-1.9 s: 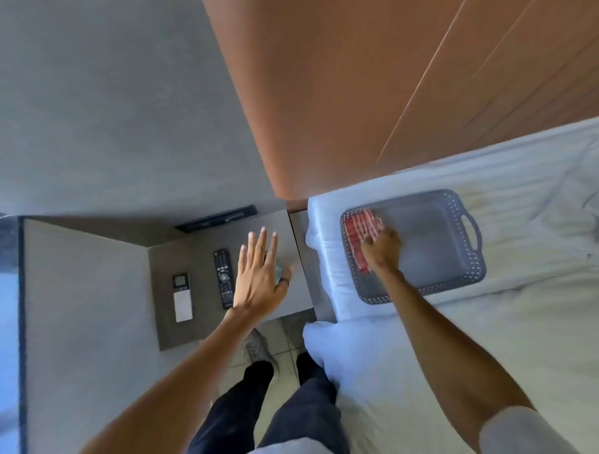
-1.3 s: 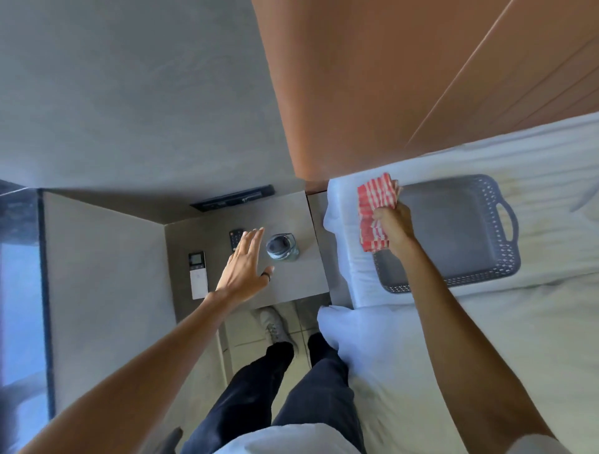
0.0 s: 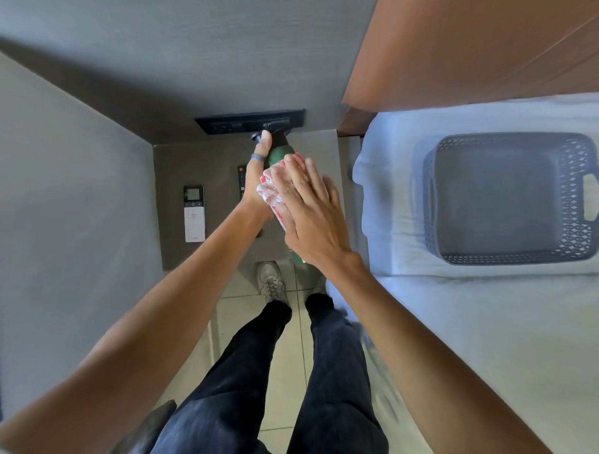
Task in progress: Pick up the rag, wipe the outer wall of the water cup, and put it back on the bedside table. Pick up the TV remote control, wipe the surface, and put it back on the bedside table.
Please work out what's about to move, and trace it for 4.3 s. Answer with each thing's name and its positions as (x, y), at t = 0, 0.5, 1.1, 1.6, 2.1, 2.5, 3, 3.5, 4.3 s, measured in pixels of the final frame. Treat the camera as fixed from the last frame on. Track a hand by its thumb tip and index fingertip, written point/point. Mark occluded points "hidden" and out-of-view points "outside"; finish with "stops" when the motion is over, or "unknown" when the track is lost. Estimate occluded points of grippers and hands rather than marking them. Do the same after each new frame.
red and white checkered rag: (277, 185) (269, 195) (265, 191) (280, 183) (345, 242) (323, 247) (314, 249) (263, 237) (207, 198)
green water bottle with black lid: (282, 168) (275, 179) (265, 175) (275, 195) (289, 168) (302, 178) stops
black TV remote: (243, 192) (243, 192) (243, 192) (243, 192) (243, 192) (243, 192) (248, 196) (217, 196) (218, 203)
left hand: (273, 135)/(291, 163) (269, 138)/(291, 169) (260, 136)/(286, 166) (266, 148)/(298, 175) (296, 154)/(284, 139) (316, 191)/(302, 161) (266, 221)/(235, 213) (236, 231)/(222, 220) (225, 243)/(220, 221)
right hand: (286, 208)/(279, 171) (277, 206)/(271, 173) (273, 209)/(278, 173) (288, 197)/(295, 168) (360, 225)/(327, 230) (344, 230)/(311, 234) (335, 229)/(306, 237) (265, 217)/(253, 220) (232, 205)/(211, 192)

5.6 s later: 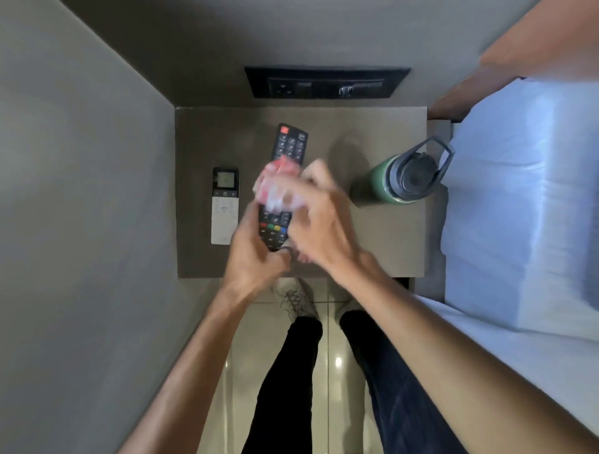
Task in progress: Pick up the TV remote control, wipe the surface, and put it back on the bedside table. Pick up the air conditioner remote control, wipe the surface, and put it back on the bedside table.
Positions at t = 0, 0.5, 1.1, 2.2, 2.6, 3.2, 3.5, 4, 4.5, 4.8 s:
red and white checkered rag: (278, 183) (271, 235) (286, 252) (324, 236) (316, 216) (312, 205) (222, 161) (219, 143) (273, 153) (233, 167)
black TV remote: (282, 187) (276, 202) (281, 216) (291, 184) stops
white and black air conditioner remote: (225, 206) (225, 206) (225, 206) (225, 206) (224, 202) (240, 208) (236, 219) (238, 208) (231, 212) (232, 218)
left hand: (293, 248)/(285, 206) (285, 264)/(280, 222) (295, 260)/(283, 229) (310, 249)/(308, 237) (244, 208)/(215, 212) (262, 224)/(220, 207) (257, 213)/(242, 214) (259, 216)/(242, 211) (253, 230)/(235, 215) (256, 235)/(240, 220)
right hand: (298, 204)/(264, 182) (292, 243)/(257, 228) (300, 257)/(272, 241) (354, 219)/(324, 221) (352, 206)/(299, 197) (358, 180)/(309, 176) (221, 200)/(198, 181) (216, 155)/(208, 159) (275, 100)/(269, 139) (229, 202)/(207, 187)

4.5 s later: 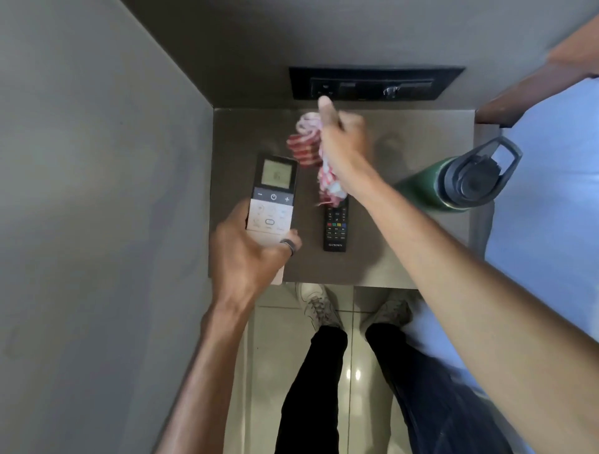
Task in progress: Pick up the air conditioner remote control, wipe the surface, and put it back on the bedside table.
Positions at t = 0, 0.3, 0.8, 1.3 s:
red and white checkered rag: (315, 154) (274, 167) (329, 198) (344, 242)
white and black air conditioner remote: (271, 213) (270, 220) (255, 201) (262, 194)
left hand: (293, 233)/(275, 217) (294, 238)/(279, 222) (276, 218)/(239, 192) (284, 197)/(293, 196)
right hand: (321, 100)/(313, 139) (268, 203)/(248, 187) (349, 170)/(315, 177) (360, 227)/(325, 224)

